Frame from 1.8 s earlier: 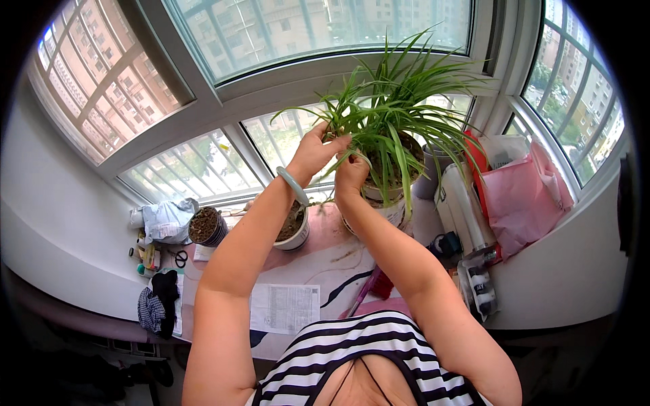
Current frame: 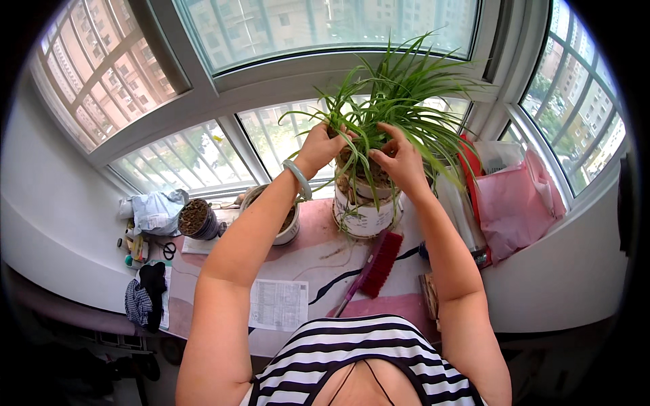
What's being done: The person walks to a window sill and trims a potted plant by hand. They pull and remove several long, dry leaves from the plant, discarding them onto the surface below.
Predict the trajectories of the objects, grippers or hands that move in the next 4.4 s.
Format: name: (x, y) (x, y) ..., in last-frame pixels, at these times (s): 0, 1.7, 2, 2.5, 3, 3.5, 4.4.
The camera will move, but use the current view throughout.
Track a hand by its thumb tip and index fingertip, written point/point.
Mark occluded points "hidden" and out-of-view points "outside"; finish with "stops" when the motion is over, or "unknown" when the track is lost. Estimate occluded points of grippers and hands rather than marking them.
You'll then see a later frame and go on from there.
long-leaved spider plant offshoot: hidden hidden (381, 230) (411, 232) (392, 238) (436, 197) (377, 160)
left hand: (350, 134)/(346, 131) (345, 193)/(343, 184) (366, 205)/(372, 208) (381, 216)/(380, 217) (350, 135)/(330, 121) (347, 120)/(347, 121) (352, 114)/(360, 119)
right hand: (374, 153)/(381, 132) (391, 224)/(392, 221) (359, 258)/(353, 252) (396, 230)/(396, 220) (388, 236)/(381, 224) (430, 205)/(423, 194) (385, 170)/(379, 165)

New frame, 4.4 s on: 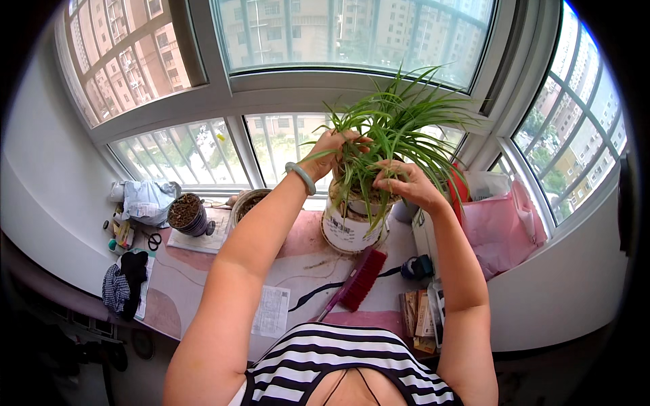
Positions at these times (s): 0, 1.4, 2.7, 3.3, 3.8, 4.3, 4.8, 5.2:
long-leaved spider plant offshoot: (374, 175) (387, 105) (439, 98) (402, 113) hidden hidden hidden hidden
left hand: (356, 130)/(362, 136) (374, 170)/(377, 161) (427, 96)/(430, 75) (372, 141)/(371, 145) (365, 135)/(369, 143) (369, 125)/(370, 131) (358, 146)/(348, 138) (335, 159)/(339, 131)
right hand: (380, 184)/(375, 180) (384, 97)/(380, 98) (397, 102)/(393, 95) (391, 107)/(385, 108) (389, 115)/(386, 114) (357, 183)/(358, 173) (350, 180)/(353, 174) (341, 181)/(340, 169)

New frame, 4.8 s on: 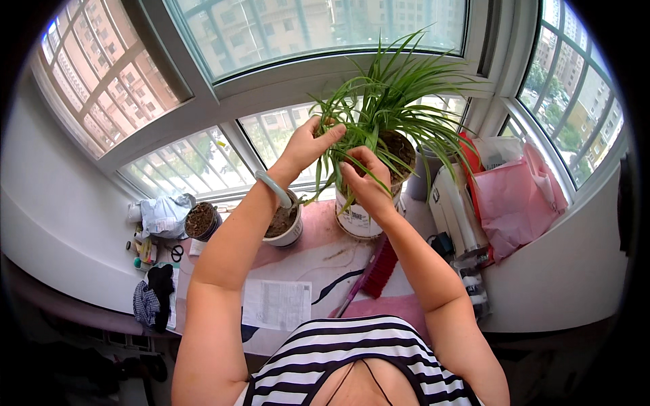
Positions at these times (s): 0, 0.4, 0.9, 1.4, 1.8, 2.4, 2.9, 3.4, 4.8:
long-leaved spider plant offshoot: hidden hidden hidden hidden hidden hidden hidden (331, 223) (239, 113)
left hand: (344, 132)/(336, 125) (325, 149)/(325, 120) (337, 147)/(334, 126) (318, 145)/(323, 114) (298, 158)/(298, 151) (321, 169)/(322, 159) (321, 175)/(329, 168) (351, 218)/(355, 207) (277, 94)/(304, 102)
right hand: (343, 168)/(346, 162) (333, 171)/(329, 159) (346, 110)/(340, 116) (351, 143)/(346, 131) (349, 153)/(339, 132) (354, 113)/(350, 108) (368, 109)/(370, 105) (342, 225)/(331, 212) (360, 147)/(347, 134)

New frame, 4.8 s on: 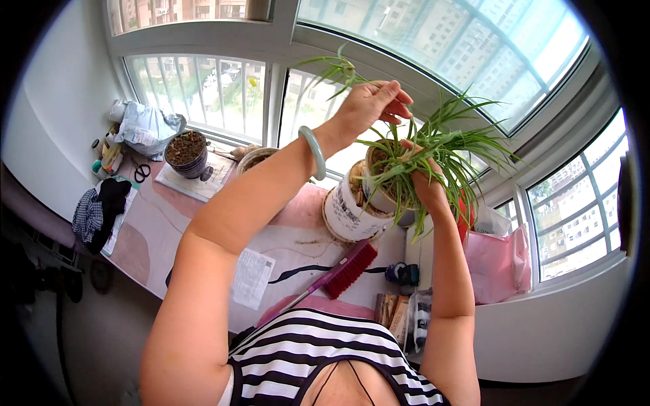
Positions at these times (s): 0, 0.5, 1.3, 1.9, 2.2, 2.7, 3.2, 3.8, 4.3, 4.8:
long-leaved spider plant offshoot: (340, 69) (348, 70) hidden hidden (459, 251) (305, 234) (325, 102) (342, 86) hidden hidden
left hand: (395, 82)/(408, 103) (403, 84)/(409, 100) (403, 151)/(399, 148) (419, 141)/(414, 134) (409, 134)/(408, 129) (388, 123)/(388, 113) (296, 133)/(308, 140) (361, 111)/(367, 116) (405, 140)/(406, 142) (406, 126)/(408, 120)
right hand: (410, 164)/(406, 148) (412, 154)/(416, 131) (427, 161)/(425, 139) (473, 183)/(476, 167) (452, 248)/(453, 243) (322, 260)/(313, 244) (372, 125)/(367, 124) (411, 147)/(402, 132) (419, 149)/(420, 143) (451, 211)/(449, 200)

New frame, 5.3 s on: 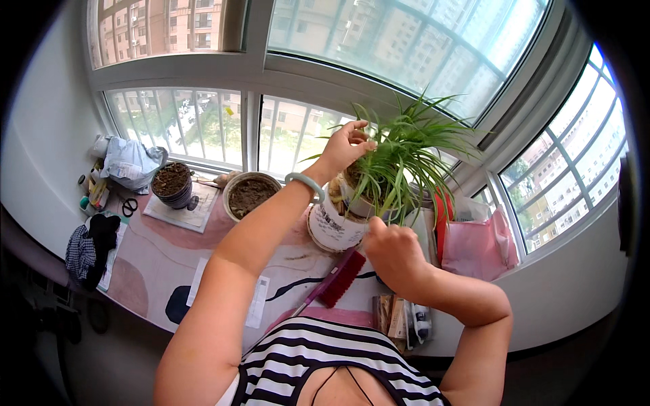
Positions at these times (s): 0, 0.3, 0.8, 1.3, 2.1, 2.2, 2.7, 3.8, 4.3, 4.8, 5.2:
left hand: (369, 141)/(367, 129) (336, 163)/(350, 160) (295, 117)/(306, 130) (363, 112)/(359, 126) (388, 158)/(385, 146) (386, 158)/(388, 149) (381, 150)/(371, 148) (383, 126)/(384, 117) (388, 145)/(384, 117) (268, 243)/(271, 231) (252, 291)/(255, 284)
right hand: (382, 245)/(383, 246) (347, 172)/(344, 170) (397, 155)/(394, 141) (390, 156)/(379, 134) (454, 163)/(452, 163) (451, 139)/(449, 138) (396, 137)/(396, 135) (412, 148)/(414, 146) (459, 135)/(455, 114) (412, 256)/(412, 241) (374, 184)/(371, 179)

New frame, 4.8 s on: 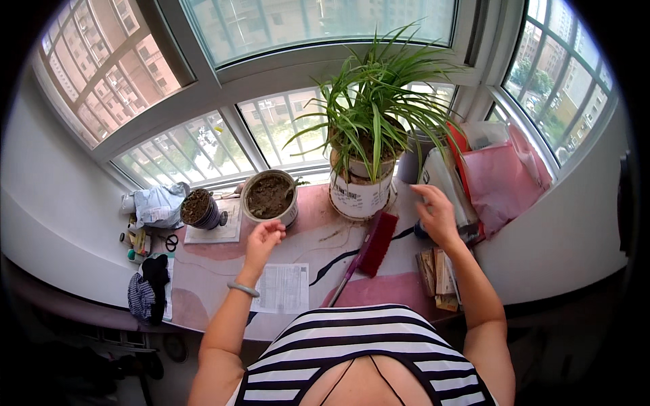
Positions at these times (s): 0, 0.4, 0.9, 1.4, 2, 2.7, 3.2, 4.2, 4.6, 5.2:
small green leaf sprig: hidden hidden (341, 169) (343, 174) (359, 149) (387, 105) (365, 222) (338, 265) hidden hidden
left hand: (278, 232)/(279, 221) (278, 280)/(281, 273) (266, 283)/(270, 277) (322, 149)/(308, 123) (343, 122)/(337, 120) (338, 117)/(333, 108) (332, 219)/(337, 208) (320, 281)/(311, 258) (309, 298)/(307, 286) (291, 313)/(289, 305)
right hand: (424, 204)/(418, 188) (357, 143)/(355, 138) (353, 156)/(348, 155) (349, 159)/(352, 160) (369, 104)/(370, 102) (402, 107)/(397, 104) (378, 197)/(370, 195) (352, 249)/(353, 246) (399, 163)/(400, 161) (413, 158)/(418, 146)

